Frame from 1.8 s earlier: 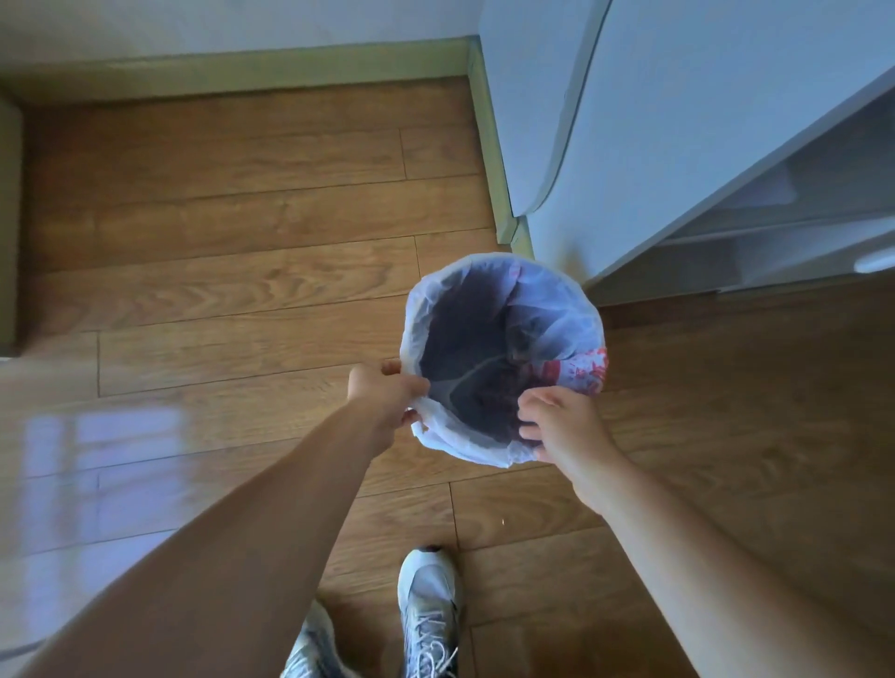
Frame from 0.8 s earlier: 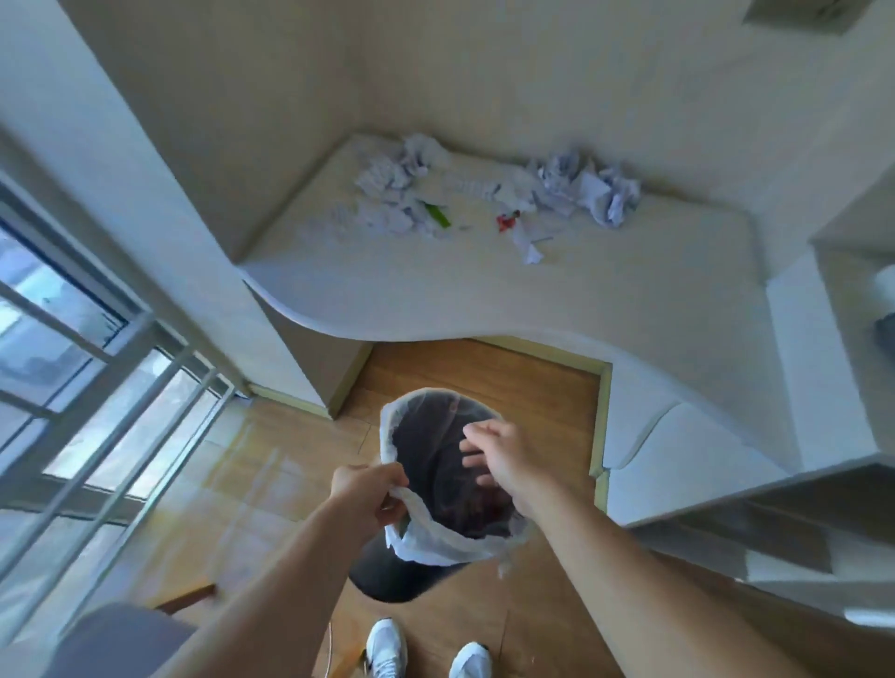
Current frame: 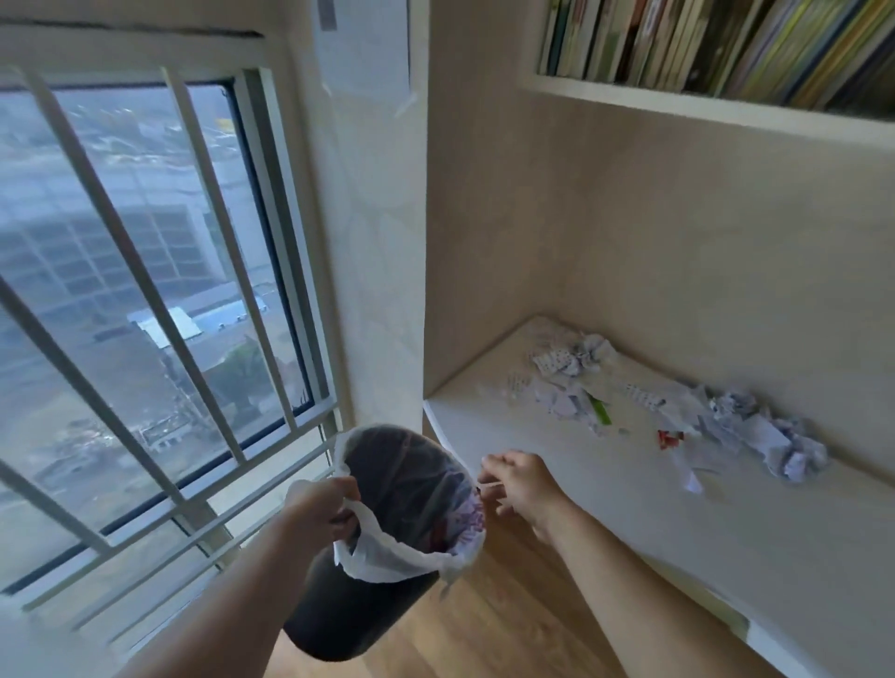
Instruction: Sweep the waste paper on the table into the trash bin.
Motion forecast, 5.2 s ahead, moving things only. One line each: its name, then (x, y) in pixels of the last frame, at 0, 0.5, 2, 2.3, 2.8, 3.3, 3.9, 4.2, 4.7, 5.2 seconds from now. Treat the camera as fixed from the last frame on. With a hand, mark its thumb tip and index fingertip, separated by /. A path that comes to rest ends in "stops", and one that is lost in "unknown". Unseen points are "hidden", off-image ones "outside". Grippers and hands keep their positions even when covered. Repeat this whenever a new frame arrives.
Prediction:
black trash bin with white liner: (392, 534) (400, 476) (421, 439) (420, 433) (399, 445) (394, 469) (428, 477) (438, 482) (429, 475) (422, 474)
pile of torn paper scraps: (555, 383) (555, 383) (533, 401) (504, 410) (490, 416) (460, 435) (454, 456) (436, 461) hidden hidden
green wrapper: (598, 410) (598, 410) (598, 410) (598, 410) (598, 410) (598, 410) (466, 432) (450, 454) (434, 473) (414, 496)
left hand: (358, 506)/(350, 501) (357, 464)/(343, 458) (373, 451)/(369, 450) (376, 440)/(371, 440) (350, 460)/(345, 458) (365, 480)/(360, 483) (399, 485)/(399, 488) (408, 489)/(408, 490) (403, 478)/(399, 478) (387, 482)/(383, 484)
right hand: (485, 458)/(480, 478) (486, 413)/(482, 425) (513, 367)/(530, 344) (485, 388)/(504, 363) (478, 397)/(489, 370) (456, 417)/(462, 389) (449, 416)/(451, 395) (451, 452)/(449, 428) (507, 424)/(507, 407) (600, 380)/(611, 356)

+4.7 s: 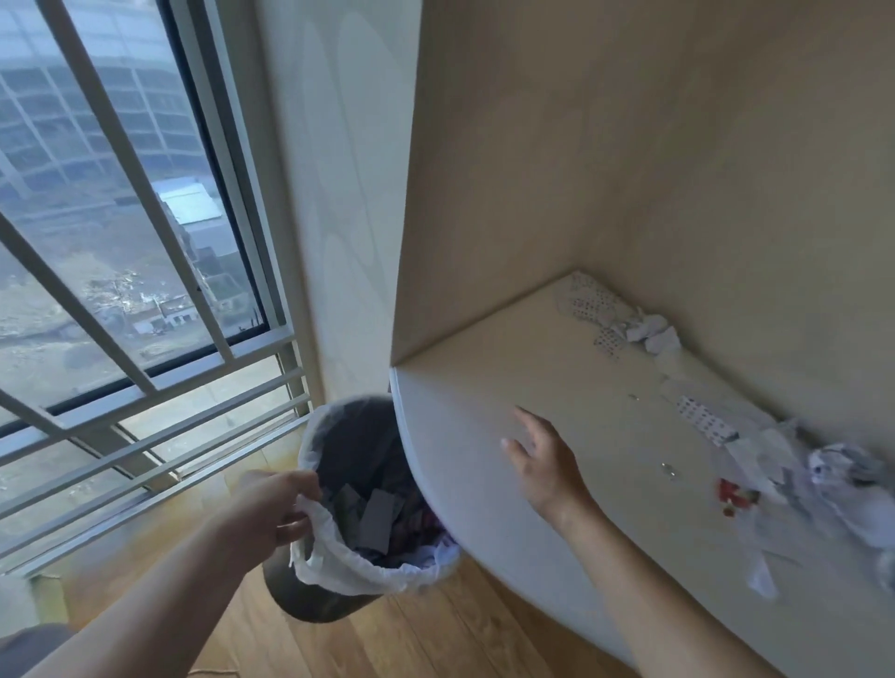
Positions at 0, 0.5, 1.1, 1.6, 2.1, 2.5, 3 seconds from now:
black trash bin with white liner: (364, 506) (380, 483) (370, 460) (389, 454) (377, 459) (369, 467) (346, 486)
small bunch of printed paper scraps: (626, 326) (626, 326) (609, 314) (606, 314) (567, 328) (478, 377) (379, 480)
green wrapper: (434, 458) (439, 475) (441, 431) (456, 423) (450, 431) (443, 456) hidden
left hand: (324, 497)/(318, 497) (304, 494)/(298, 492) (308, 471)/(302, 466) (313, 474)/(305, 470) (313, 471)/(302, 467) (313, 473)/(304, 467) (307, 480)/(304, 478)
right hand: (505, 442)/(512, 411) (657, 392)/(682, 357) (599, 342)/(625, 315) (591, 345)/(607, 324) (563, 357)/(570, 334) (493, 414)/(484, 379) (371, 521)/(342, 478)

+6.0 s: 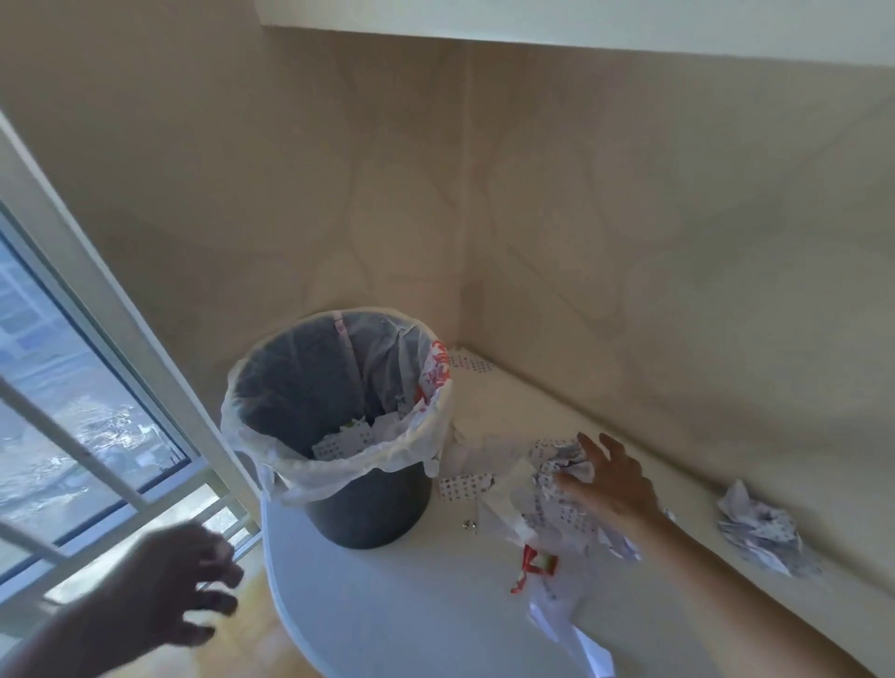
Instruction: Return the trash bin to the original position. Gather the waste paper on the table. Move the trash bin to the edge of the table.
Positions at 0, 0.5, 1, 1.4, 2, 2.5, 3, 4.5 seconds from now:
black trash bin with white liner: (343, 422) (343, 422) (343, 422) (343, 422) (343, 422) (343, 422) (343, 422) (309, 451)
heap of white waste paper: (545, 500) (544, 488) (544, 491) (580, 538) (594, 538) (599, 563) (586, 563) (580, 562)
crumpled paper ball: (762, 528) (762, 528) (762, 528) (762, 528) (759, 523) (693, 536) (643, 520) hidden
red wrapper: (536, 565) (536, 565) (536, 565) (536, 565) (594, 614) (542, 603) (528, 592) hidden
printed paper strip: (470, 361) (470, 361) (461, 385) (524, 457) stops
right hand: (554, 473)/(578, 435) (479, 399)/(477, 366) (462, 401)/(457, 380) (529, 488)/(515, 450) (676, 511)/(696, 491) (693, 538)/(714, 503) (627, 537)/(659, 504) (309, 541)/(336, 517)

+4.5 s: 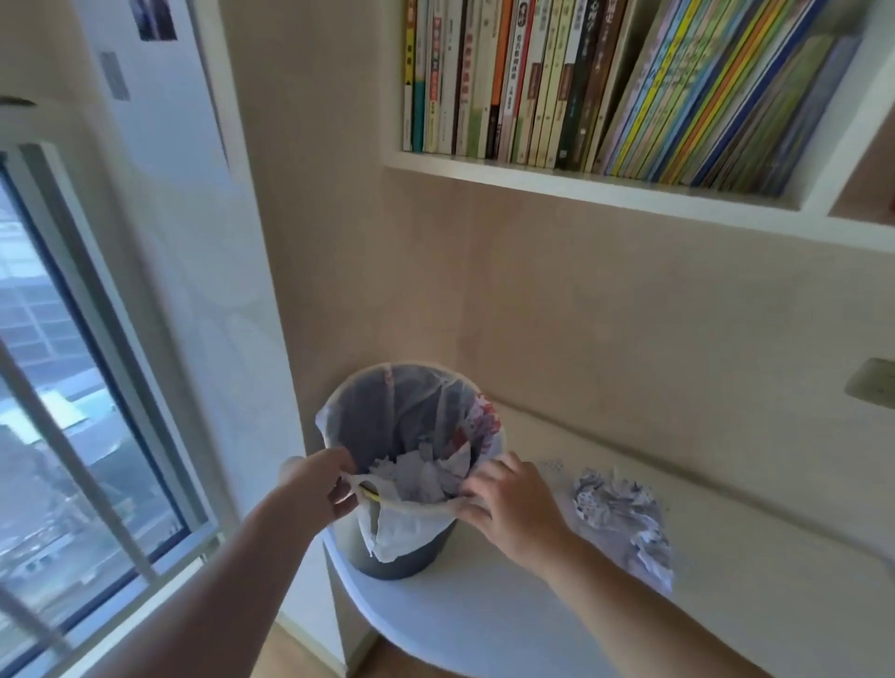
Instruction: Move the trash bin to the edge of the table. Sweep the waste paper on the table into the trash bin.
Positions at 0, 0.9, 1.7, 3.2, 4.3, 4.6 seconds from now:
black trash bin with white liner: (406, 461) outside outside outside outside outside
heap of white waste paper: (613, 520) (613, 520) (584, 536) (434, 593) outside hidden
red wrapper: hidden (564, 569) (564, 569) (511, 649) (488, 649) hidden
left hand: (355, 478)/(343, 471) outside outside outside outside outside
right hand: (453, 508)/(460, 494) outside (605, 532)/(620, 493) (436, 588)/(428, 550) (506, 628)/(519, 593) (435, 675)/(424, 639)

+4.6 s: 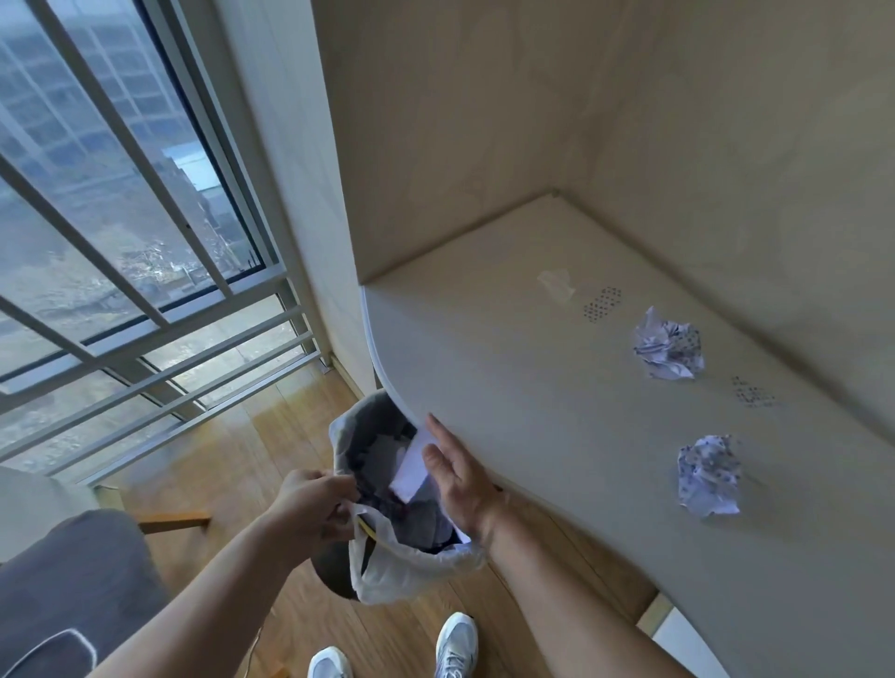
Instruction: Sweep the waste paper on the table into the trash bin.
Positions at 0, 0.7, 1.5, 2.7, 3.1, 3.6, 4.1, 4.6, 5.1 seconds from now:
black trash bin with white liner: (399, 506) (418, 500) (406, 489) (391, 463) (389, 464) (381, 463) (379, 457) stops
crumpled paper ball: (709, 475) (703, 459) (469, 424) hidden hidden hidden hidden hidden hidden
crumpled paper ball: (668, 345) (668, 345) (668, 345) (657, 346) (573, 355) (529, 356) (481, 375) (383, 447) hidden
printed paper strip: (603, 303) (603, 303) (603, 303) (603, 303) (603, 303) (603, 303) (529, 299) (500, 302) (498, 306)
printed paper scrap: (754, 393) (754, 393) (754, 393) (754, 393) (754, 393) (717, 353) (557, 315) (450, 354) (445, 359)
left hand: (355, 502)/(349, 493) (367, 490)/(357, 486) (359, 483)/(354, 480) (347, 465)/(341, 461) (343, 465)/(339, 463) (337, 462)/(332, 458) (333, 460)/(328, 457) (339, 460)/(334, 455) (343, 455)/(337, 454)
right hand: (425, 446)/(427, 416) (657, 465)/(693, 439) (472, 435)/(457, 413) (666, 345)/(697, 347) (584, 368)/(600, 340) (661, 323)/(692, 336) (502, 358)/(518, 329) (430, 398)/(430, 359) (509, 313)/(517, 274)

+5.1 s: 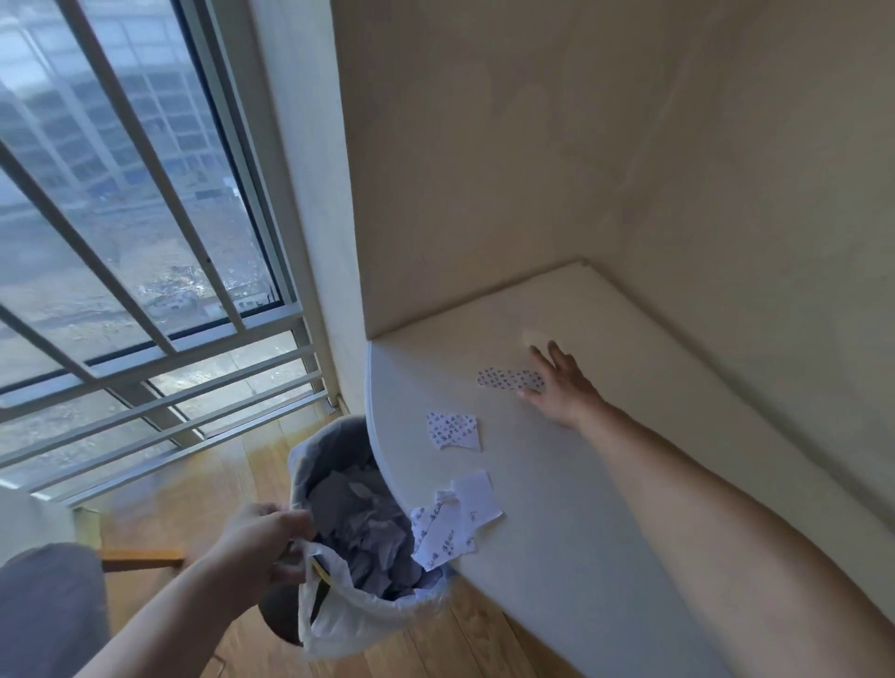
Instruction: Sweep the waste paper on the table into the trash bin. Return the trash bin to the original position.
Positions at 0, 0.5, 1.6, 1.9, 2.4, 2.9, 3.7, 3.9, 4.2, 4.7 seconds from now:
black trash bin with white liner: (361, 538) (357, 545) (337, 535) (327, 509) (318, 498) (311, 516) (301, 590) (342, 668) outside outside
printed paper strip: (509, 379) (473, 424) hidden hidden hidden hidden hidden hidden hidden hidden
left hand: (313, 536)/(307, 534) (311, 546)/(305, 541) (290, 533)/(286, 529) (282, 509)/(279, 507) (272, 501)/(269, 500) (267, 518)/(266, 516) (225, 585)/(215, 596) (262, 652)/(255, 655) outside outside
right hand: (520, 388)/(533, 346) (478, 438)/(488, 402) (480, 390)/(498, 355) (481, 353)/(499, 319) (458, 370)/(467, 339) (368, 528)/(359, 471) outside/(409, 656) outside outside outside

